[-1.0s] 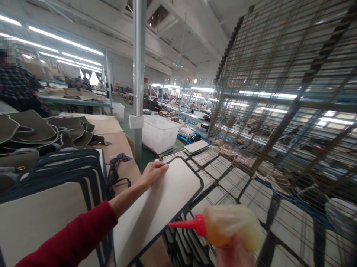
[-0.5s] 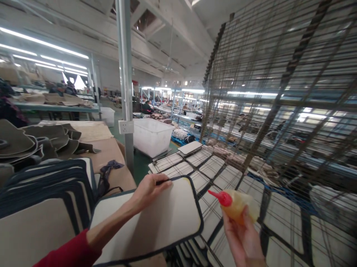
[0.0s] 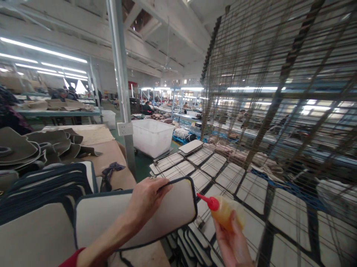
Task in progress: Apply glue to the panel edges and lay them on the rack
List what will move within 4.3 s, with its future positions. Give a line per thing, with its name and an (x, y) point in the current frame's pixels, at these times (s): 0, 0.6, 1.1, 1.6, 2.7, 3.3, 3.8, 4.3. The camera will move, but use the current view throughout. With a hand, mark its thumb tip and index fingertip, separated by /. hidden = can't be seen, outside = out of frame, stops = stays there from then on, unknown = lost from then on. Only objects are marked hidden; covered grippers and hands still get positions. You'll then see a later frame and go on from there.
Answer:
white panel with dark edging: (129, 217) (137, 217) (135, 217) (135, 219) (163, 209) (170, 219) (166, 232) (156, 226)
glue squeeze bottle with red nozzle: (225, 212) (216, 216) (214, 215) (216, 213) (251, 205) (255, 179) (254, 180) (242, 180)
left hand: (170, 185)/(168, 191) (175, 196)/(177, 192) (175, 199)/(177, 195) (178, 200)/(178, 197) (164, 173)/(160, 181) (164, 186)/(166, 193) (157, 200)/(159, 209) (151, 185)/(154, 191)
right hand: (232, 207)/(226, 207) (226, 214)/(219, 213) (222, 211)/(215, 210) (223, 209)/(217, 208) (257, 200)/(250, 196) (261, 177)/(262, 169) (259, 179)/(255, 167) (246, 177)/(244, 168)

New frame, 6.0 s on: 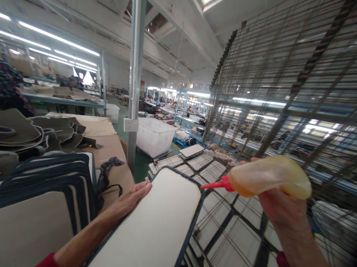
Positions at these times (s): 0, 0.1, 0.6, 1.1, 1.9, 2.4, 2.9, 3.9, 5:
white panel with dark edging: (157, 221) (158, 220) (158, 218) (158, 217) (158, 221) (160, 219) (161, 218) (164, 214) (160, 202)
glue squeeze bottle with red nozzle: (267, 177) (265, 180) (264, 181) (254, 188) (242, 197) (243, 203) (249, 209) (254, 217) (249, 219)
left hand: (156, 187)/(155, 193) (155, 185)/(154, 192) (157, 182)/(156, 187) (158, 178)/(157, 183) (160, 175)/(158, 184) unknown

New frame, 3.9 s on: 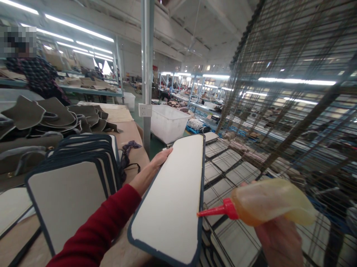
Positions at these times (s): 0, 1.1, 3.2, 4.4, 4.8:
white panel with dark edging: (175, 190) (172, 181) (178, 164) stops
glue squeeze bottle with red nozzle: (269, 202) (262, 204) hidden (253, 208) (233, 202)
left hand: (175, 150)/(181, 153) (165, 147)/(169, 150) (153, 151)/(156, 150) (154, 147)/(155, 150) (151, 147)/(153, 149)
right hand: (273, 205)/(271, 185) (264, 205)/(264, 188) unknown

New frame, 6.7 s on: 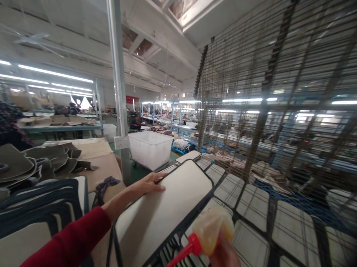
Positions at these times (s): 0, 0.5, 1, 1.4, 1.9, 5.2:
white panel with dark edging: (165, 208) (160, 226) (155, 224) (157, 223) (164, 222) (167, 210)
glue squeeze bottle with red nozzle: (211, 230) (275, 195) (274, 201) (275, 205) (272, 209) hidden
left hand: (167, 191)/(172, 182) (154, 205)/(167, 189) (151, 204)/(166, 187) (152, 203)/(164, 192) (158, 205)/(170, 192) (162, 187)/(169, 176)
right hand: (223, 224)/(214, 216) (282, 196)/(276, 181) (280, 202)/(279, 184) (279, 205)/(282, 189) (275, 210)/(282, 205) unknown

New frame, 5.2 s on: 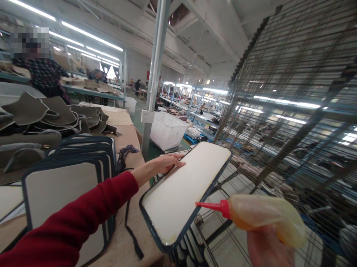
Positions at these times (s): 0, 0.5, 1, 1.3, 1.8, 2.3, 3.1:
white panel with dark edging: (187, 186) (188, 183) (185, 176) (186, 188) (186, 186) (185, 185) (181, 188)
glue squeeze bottle with red nozzle: hidden (255, 218) (249, 191) (246, 178) (224, 201) (219, 191) (227, 180)
left hand: (188, 166)/(192, 158) (188, 164)/(191, 157) (185, 160)/(187, 153) (187, 167)/(188, 157) (184, 172)/(191, 161) (183, 170)/(191, 159) (182, 173)/(190, 165)

